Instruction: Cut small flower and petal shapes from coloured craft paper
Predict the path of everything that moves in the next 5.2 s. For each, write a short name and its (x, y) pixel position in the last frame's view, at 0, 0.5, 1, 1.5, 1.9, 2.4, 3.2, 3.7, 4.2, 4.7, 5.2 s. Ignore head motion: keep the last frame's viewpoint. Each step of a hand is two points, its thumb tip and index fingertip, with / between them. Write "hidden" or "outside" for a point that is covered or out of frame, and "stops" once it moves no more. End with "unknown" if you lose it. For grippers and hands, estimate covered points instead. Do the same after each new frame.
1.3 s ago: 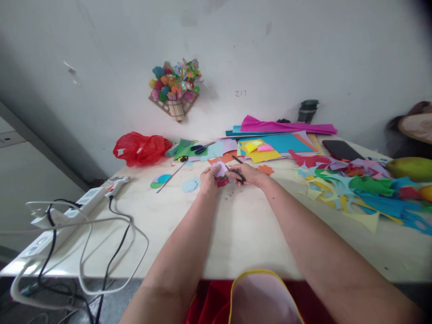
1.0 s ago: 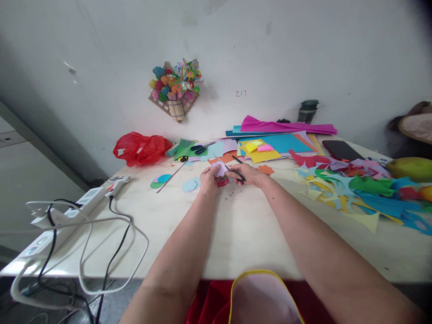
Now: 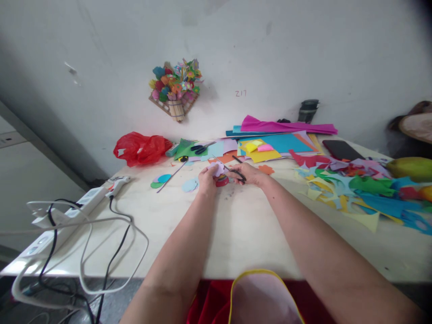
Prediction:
left hand: (219, 163)/(214, 165) (221, 165)/(217, 166) (226, 167)/(220, 168) (225, 167)/(220, 168) (225, 170)/(220, 169) (225, 171)/(221, 170) (223, 170)/(221, 169) stops
right hand: (223, 178)/(229, 177) (225, 176)/(231, 177) (227, 175)/(236, 178) (225, 177)/(234, 178) (226, 176)/(234, 179) (229, 178)/(236, 180) stops

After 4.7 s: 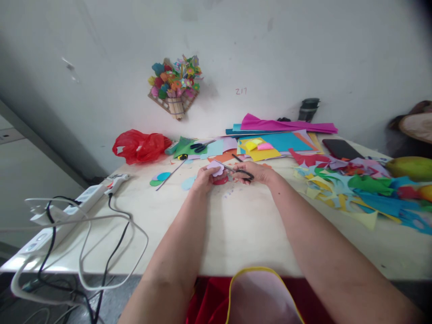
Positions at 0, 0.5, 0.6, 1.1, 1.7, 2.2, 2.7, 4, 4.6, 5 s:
left hand: (221, 168)/(219, 166) (221, 167)/(219, 166) (221, 168)/(220, 166) (223, 166)/(220, 166) (223, 165)/(219, 166) (222, 164)/(217, 166) (221, 163)/(215, 166) (220, 160)/(214, 167) stops
right hand: (230, 178)/(233, 177) (228, 178)/(232, 176) (228, 177)/(232, 175) (227, 174)/(230, 176) (226, 176)/(231, 176) (225, 173)/(231, 175) (224, 172)/(231, 175) (219, 175)/(228, 176) (217, 172)/(226, 175) (216, 172)/(226, 175)

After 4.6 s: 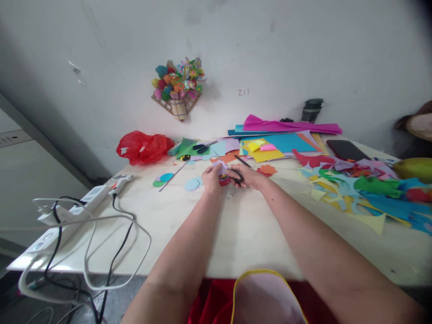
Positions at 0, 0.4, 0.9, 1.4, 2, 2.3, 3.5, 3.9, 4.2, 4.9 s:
right hand: (221, 173)/(229, 176) (219, 173)/(229, 176) (220, 174)/(229, 177) (225, 173)/(231, 175) (227, 175)/(233, 176) (226, 175)/(232, 175) (226, 176)/(233, 176) (226, 174)/(233, 175) (228, 176)/(231, 176) (230, 175)/(236, 176)

